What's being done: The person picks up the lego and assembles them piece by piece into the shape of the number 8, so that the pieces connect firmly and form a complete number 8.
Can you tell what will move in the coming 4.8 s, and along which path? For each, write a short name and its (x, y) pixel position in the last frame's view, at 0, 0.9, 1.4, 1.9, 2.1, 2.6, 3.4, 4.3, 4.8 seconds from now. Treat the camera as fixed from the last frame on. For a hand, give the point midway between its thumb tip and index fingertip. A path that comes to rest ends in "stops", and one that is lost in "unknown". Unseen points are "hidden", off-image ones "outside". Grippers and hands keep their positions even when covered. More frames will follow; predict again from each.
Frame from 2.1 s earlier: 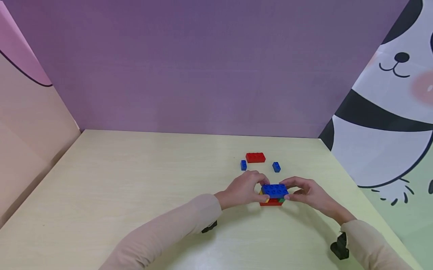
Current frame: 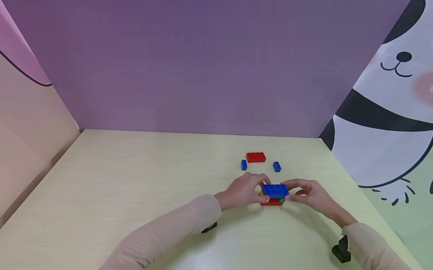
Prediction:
left hand: (276, 190) (276, 191) (276, 191) (276, 191) (276, 191) (276, 191) (276, 191) (258, 171) (254, 162)

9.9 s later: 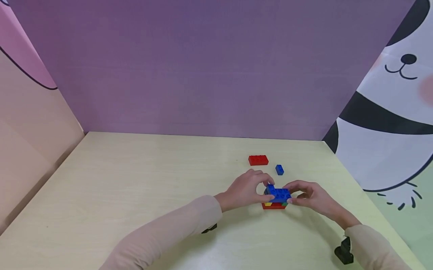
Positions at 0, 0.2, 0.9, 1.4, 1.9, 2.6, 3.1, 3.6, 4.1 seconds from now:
right hand: (291, 191) (291, 191) (291, 191) (291, 191) (291, 191) (294, 177) (292, 169) (288, 164) unknown

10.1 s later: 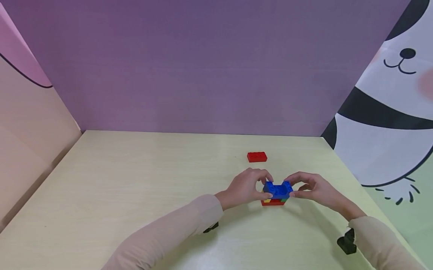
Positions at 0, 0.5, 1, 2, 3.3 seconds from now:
left hand: (278, 188) (279, 187) (277, 187) (260, 174) unknown

